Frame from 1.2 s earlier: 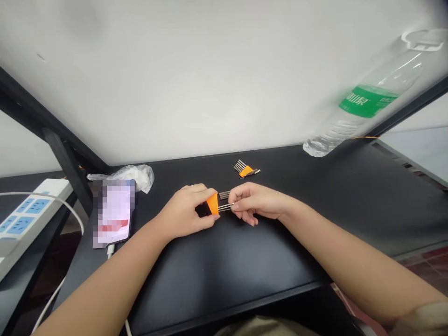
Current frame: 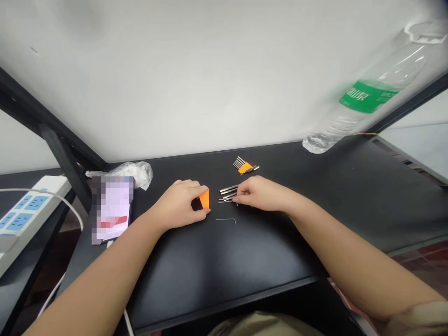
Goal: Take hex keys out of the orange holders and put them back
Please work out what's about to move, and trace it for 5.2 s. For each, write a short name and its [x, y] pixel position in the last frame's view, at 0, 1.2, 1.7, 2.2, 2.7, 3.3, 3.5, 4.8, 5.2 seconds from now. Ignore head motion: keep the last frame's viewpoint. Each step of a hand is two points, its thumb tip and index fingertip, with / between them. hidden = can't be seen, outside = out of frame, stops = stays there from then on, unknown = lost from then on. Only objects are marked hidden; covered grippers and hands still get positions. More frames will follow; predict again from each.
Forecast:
large silver hex key: [230, 188] [230, 187] [229, 189] [226, 186] [227, 185] [227, 185] [225, 185] [224, 178] [221, 183]
tiny silver hex key: [227, 219] [227, 219] [227, 219] [227, 219] [222, 219] [226, 196] [226, 197] hidden hidden
right hand: [235, 200]/[244, 206] [247, 199]/[253, 204] [239, 196]/[234, 188] [235, 200]/[231, 189] [234, 216]/[235, 212] [239, 198]/[240, 202] [237, 195]/[235, 196] [242, 179]/[235, 182] [239, 182]/[228, 185]

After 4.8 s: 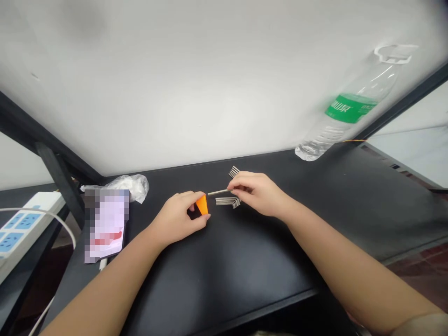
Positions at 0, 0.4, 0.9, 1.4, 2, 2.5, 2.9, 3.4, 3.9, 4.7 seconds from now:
orange hex key holder: [202, 204] [204, 209] [206, 207] [202, 206] [204, 208] [208, 212] [202, 206] [202, 205] [203, 206] [205, 211]
large silver hex key: [219, 191] [217, 197] [210, 196] [207, 194] [208, 196] [207, 195] [207, 194] [205, 192] [206, 193] [209, 198]
silver hex key: [225, 198] [225, 198] [225, 198] [232, 197] [216, 200] [214, 205] [207, 197] [206, 196] [207, 197] hidden
silver hex key: hidden hidden [226, 201] [226, 201] [226, 201] [226, 201] [226, 201] [217, 198] [215, 200] [217, 204]
left hand: [207, 216]/[206, 207] [210, 221]/[211, 213] [210, 219]/[211, 203] [207, 216]/[208, 200] [209, 219]/[209, 205] [211, 223]/[209, 218] [207, 216]/[206, 208] [208, 215]/[206, 200] [209, 217]/[204, 210] [211, 223]/[203, 219]
right hand: [237, 190]/[231, 194] [235, 194]/[224, 197] [238, 194]/[235, 194] [246, 198]/[245, 197] [232, 197]/[223, 200] [224, 213]/[217, 212] [240, 199]/[239, 200] [232, 197]/[229, 200] [231, 200]/[222, 205] [230, 199]/[225, 205]

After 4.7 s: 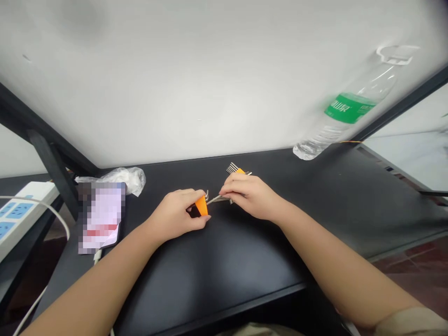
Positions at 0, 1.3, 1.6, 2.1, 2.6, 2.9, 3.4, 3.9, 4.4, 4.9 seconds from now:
silver hex key: hidden [218, 199] [223, 198] [225, 193] [215, 201] [215, 199] [214, 202] [215, 203] [212, 206] hidden
right hand: [227, 194]/[222, 200] [226, 200]/[226, 203] [236, 196]/[236, 199] [239, 200]/[238, 199] [226, 199]/[222, 203] [227, 198]/[225, 203] [228, 200]/[221, 205] [227, 198]/[221, 203] [219, 208]/[213, 215] [234, 195]/[233, 198]

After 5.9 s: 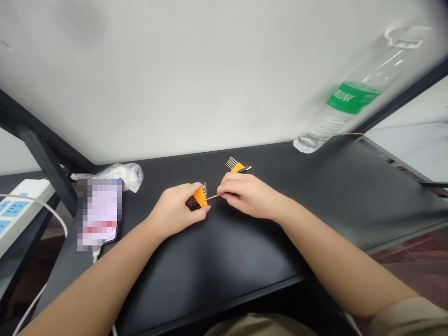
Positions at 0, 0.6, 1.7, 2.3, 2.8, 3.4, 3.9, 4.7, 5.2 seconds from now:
right hand: [226, 196]/[220, 200] [228, 197]/[219, 203] [225, 196]/[219, 202] [227, 197]/[219, 203] [218, 206]/[213, 210] [233, 192]/[234, 198] [235, 200]/[236, 203] [234, 197]/[236, 201] [232, 203]/[228, 205]

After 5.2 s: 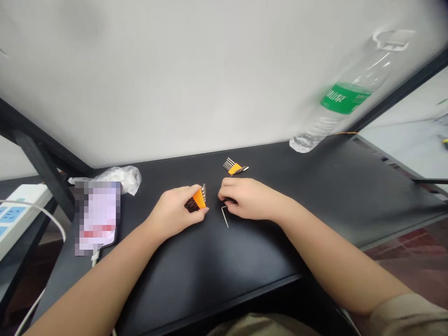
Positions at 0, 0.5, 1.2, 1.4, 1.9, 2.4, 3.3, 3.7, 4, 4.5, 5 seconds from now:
small silver hex key: hidden hidden [212, 195] [213, 198] [214, 198] [214, 201] [212, 205] hidden hidden hidden hidden
tiny silver hex key: [225, 217] [225, 217] hidden hidden hidden hidden hidden hidden [222, 202] [210, 204] [210, 205]
left hand: [205, 209]/[200, 203] [205, 208]/[200, 203] [204, 206]/[201, 198] [205, 207]/[201, 198] [205, 208]/[200, 201] [205, 209]/[198, 205] [208, 212]/[204, 205] [206, 210]/[204, 201] [202, 205]/[201, 192] [203, 207]/[203, 197] [204, 208]/[203, 198]
right hand: [231, 203]/[226, 205] [230, 211]/[231, 214] [226, 197]/[228, 198] [227, 198]/[229, 200] [229, 200]/[230, 202] [226, 203]/[229, 206] [218, 205]/[220, 208] [223, 198]/[225, 197] [230, 203]/[232, 205] [220, 205]/[221, 210] [222, 205]/[222, 212]

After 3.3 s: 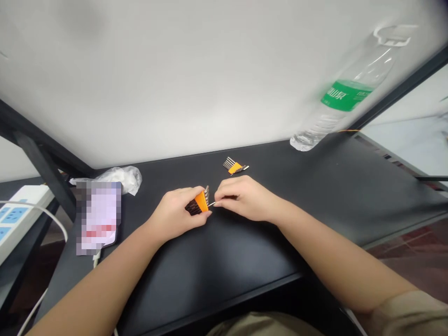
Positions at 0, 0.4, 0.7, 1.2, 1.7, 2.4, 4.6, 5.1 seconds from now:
orange hex key holder: [202, 202] [202, 200] [198, 194] [199, 197] [200, 198] [202, 196] [194, 182] [194, 182]
hex key set in orange holder: [234, 168] [234, 168] [234, 168] [234, 168] [234, 168] [234, 168] [216, 181] [223, 183]
tiny silver hex key: hidden hidden [222, 202] [210, 204] [210, 205] [210, 204] hidden hidden
left hand: [208, 212]/[203, 205] [206, 210]/[204, 200] [202, 204]/[201, 191] [203, 207]/[203, 197] [204, 208]/[203, 198] [206, 207]/[205, 201] unknown
right hand: [218, 204]/[220, 208] [223, 197]/[225, 197] [230, 203]/[232, 204] [220, 204]/[221, 210] [222, 204]/[222, 211] [219, 209]/[214, 209] [220, 185]/[219, 188] [213, 191]/[215, 191]

